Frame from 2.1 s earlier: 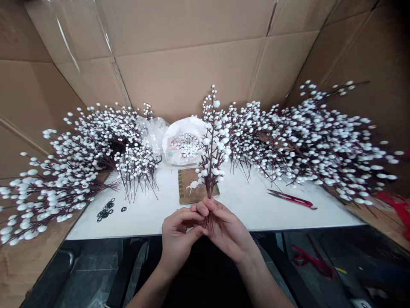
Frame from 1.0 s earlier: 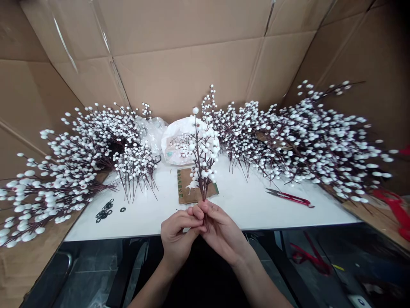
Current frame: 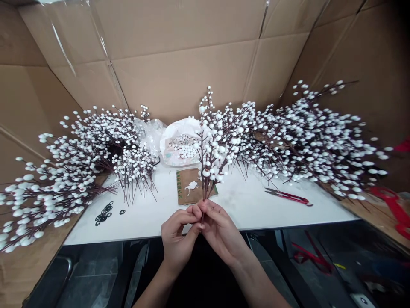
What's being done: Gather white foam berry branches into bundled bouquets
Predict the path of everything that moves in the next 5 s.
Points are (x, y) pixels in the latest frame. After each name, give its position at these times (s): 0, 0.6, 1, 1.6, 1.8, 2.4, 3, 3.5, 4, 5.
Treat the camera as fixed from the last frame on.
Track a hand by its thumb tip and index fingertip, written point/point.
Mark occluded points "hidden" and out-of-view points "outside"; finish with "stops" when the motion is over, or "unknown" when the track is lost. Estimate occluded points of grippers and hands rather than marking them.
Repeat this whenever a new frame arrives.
white berry branch bouquet: (212, 160) (210, 153) (195, 169) (195, 170) (194, 171) (202, 178) (187, 180) (180, 176) (191, 176) (181, 177)
left hand: (201, 225)/(201, 223) (191, 215)/(193, 211) (199, 209)/(201, 215) (199, 212)/(203, 222) (197, 213)/(200, 223) (193, 210)/(198, 220) (191, 211)/(192, 216) (197, 217)/(197, 220) (196, 215)/(202, 222) (195, 221)/(201, 225)
right hand: (205, 200)/(207, 213) (206, 201)/(207, 218) (198, 216)/(197, 234) (197, 220)/(196, 240) (196, 223)/(195, 242) (208, 222)/(200, 230) (201, 229)/(203, 248) (198, 225)/(203, 249) (194, 225)/(189, 251) (196, 224)/(195, 241)

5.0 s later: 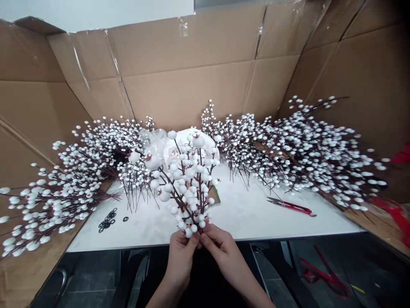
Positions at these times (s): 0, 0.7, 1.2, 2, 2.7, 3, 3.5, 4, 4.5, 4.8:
white berry branch bouquet: (186, 184) (192, 178) (195, 179) (201, 171) (205, 174) (201, 169) (202, 174) (215, 165) (215, 160) (218, 166)
left hand: (199, 227)/(205, 232) (199, 222)/(205, 223) (202, 224)/(206, 239) (212, 229)/(215, 245) (210, 229)/(212, 245) (206, 229)/(208, 251) (204, 231)/(208, 245) (205, 228)/(211, 229) (140, 196)/(134, 194) (136, 198)/(136, 203)
right hand: (200, 230)/(199, 248) (204, 226)/(198, 232) (200, 225)/(201, 237) (205, 209)/(194, 216) (204, 219)/(194, 227) (203, 217)/(192, 226) (199, 224)/(189, 230) (203, 213)/(196, 226) (206, 205)/(203, 216) (209, 208)/(206, 218)

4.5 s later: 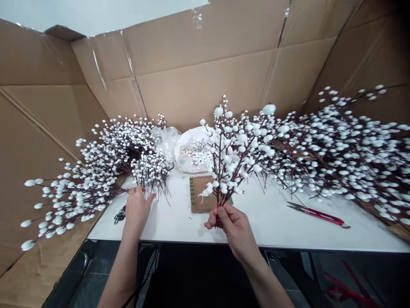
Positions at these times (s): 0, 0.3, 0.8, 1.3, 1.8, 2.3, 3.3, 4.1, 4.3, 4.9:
white berry branch bouquet: (229, 160) (232, 166) (229, 166) (228, 167) (229, 167) (228, 167) (237, 162) (207, 158) (210, 157) (216, 163)
small bunch of white berry branches: hidden (147, 170) (145, 169) (146, 169) (144, 168) (145, 168) (143, 158) (169, 159) (164, 158) (141, 162)
left hand: (152, 192)/(146, 190) (148, 194)/(148, 199) (143, 192)/(139, 189) (143, 188)/(141, 191) (136, 190)/(132, 189) (135, 193)/(132, 192) (141, 196)/(143, 197) (172, 212)/(174, 220) (169, 212)/(172, 218) (161, 208)/(165, 213)
right hand: (218, 206)/(215, 218) (221, 210)/(218, 220) (220, 211)/(216, 221) (221, 212)/(216, 222) (221, 211)/(217, 221) (221, 211)/(216, 221) (218, 205)/(213, 213) (193, 204)/(191, 216) (192, 208)/(192, 221) (202, 217)/(202, 232)

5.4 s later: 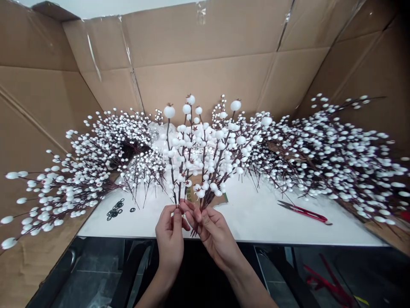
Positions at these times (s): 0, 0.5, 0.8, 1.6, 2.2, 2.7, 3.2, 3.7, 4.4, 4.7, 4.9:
white berry branch bouquet: (216, 160) (218, 162) (224, 160) (218, 161) (215, 160) (217, 161) (211, 163) (217, 159) (227, 160) (224, 162) (223, 162)
small bunch of white berry branches: (177, 158) (175, 163) (180, 164) (167, 166) (161, 164) (159, 165) (158, 165) (162, 166) (169, 165) stops
left hand: (179, 209)/(185, 212) (186, 211)/(192, 209) (192, 212)/(197, 213) (191, 210)/(194, 212) (190, 212)/(192, 214) (188, 213)/(191, 215) (189, 214)/(190, 214) (190, 214)/(193, 215) (195, 211)/(197, 210) stops
right hand: (201, 209)/(198, 221) (202, 213)/(197, 225) (208, 211)/(203, 223) (209, 205)/(206, 218) (212, 205)/(210, 218) (209, 202)/(204, 215) (208, 206)/(205, 218) (209, 205)/(204, 218) (210, 205)/(204, 218) stops

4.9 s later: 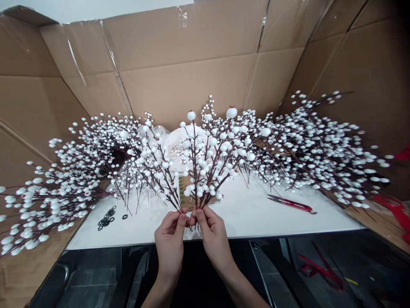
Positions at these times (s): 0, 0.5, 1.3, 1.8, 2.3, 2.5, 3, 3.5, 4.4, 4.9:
white berry branch bouquet: (210, 162) (208, 162) (205, 163) (205, 162) (208, 162) (221, 162) (201, 170) (195, 169) (174, 183) (187, 179)
small bunch of white berry branches: (159, 169) (161, 170) (165, 170) (165, 169) (165, 169) (161, 170) (180, 172) hidden hidden hidden
left hand: (187, 213)/(189, 212) (187, 214)/(190, 213) (187, 214)/(192, 216) (188, 214)/(192, 217) (188, 214)/(191, 216) (189, 215)/(192, 213) (194, 219)/(198, 219) (193, 224)/(198, 223) (195, 230)/(189, 238) (201, 228)/(197, 239)
right hand: (198, 208)/(194, 222) (198, 209)/(194, 223) (198, 209)/(195, 224) (199, 208)/(195, 223) (200, 208)/(197, 222) (201, 209)/(197, 221) (197, 215)/(192, 223) (196, 218)/(191, 226) (195, 233)/(192, 250) (197, 231)/(196, 248)

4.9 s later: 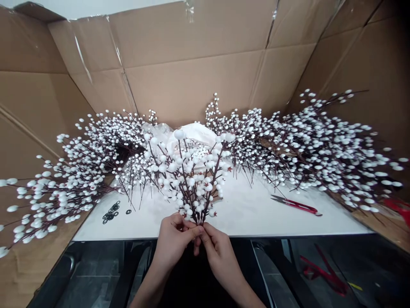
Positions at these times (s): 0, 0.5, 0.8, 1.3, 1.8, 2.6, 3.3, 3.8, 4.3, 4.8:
white berry branch bouquet: (190, 175) (238, 156) (234, 157) (230, 157) (230, 157) (233, 157) (240, 147) (235, 148) (216, 159) (194, 168)
few white berry sprigs: hidden (126, 173) (128, 173) (131, 168) (129, 167) (114, 162) (158, 166) (158, 165) (161, 193) hidden
left hand: (204, 224)/(200, 234) (138, 190)/(139, 193) (136, 190)/(131, 196) (135, 186)/(132, 189) (131, 181)/(132, 184) (131, 185)/(127, 190) (189, 200)/(187, 203) (193, 205)/(193, 207) (197, 219)/(198, 219) (199, 220)/(203, 225)
right hand: (200, 227)/(198, 243) (224, 204)/(220, 213) (221, 207)/(217, 215) (219, 207)/(214, 215) (219, 206)/(214, 215) (219, 204)/(214, 212) (210, 193)/(204, 201) (207, 196)/(201, 204) (200, 208)/(194, 213) (198, 217)/(193, 220)

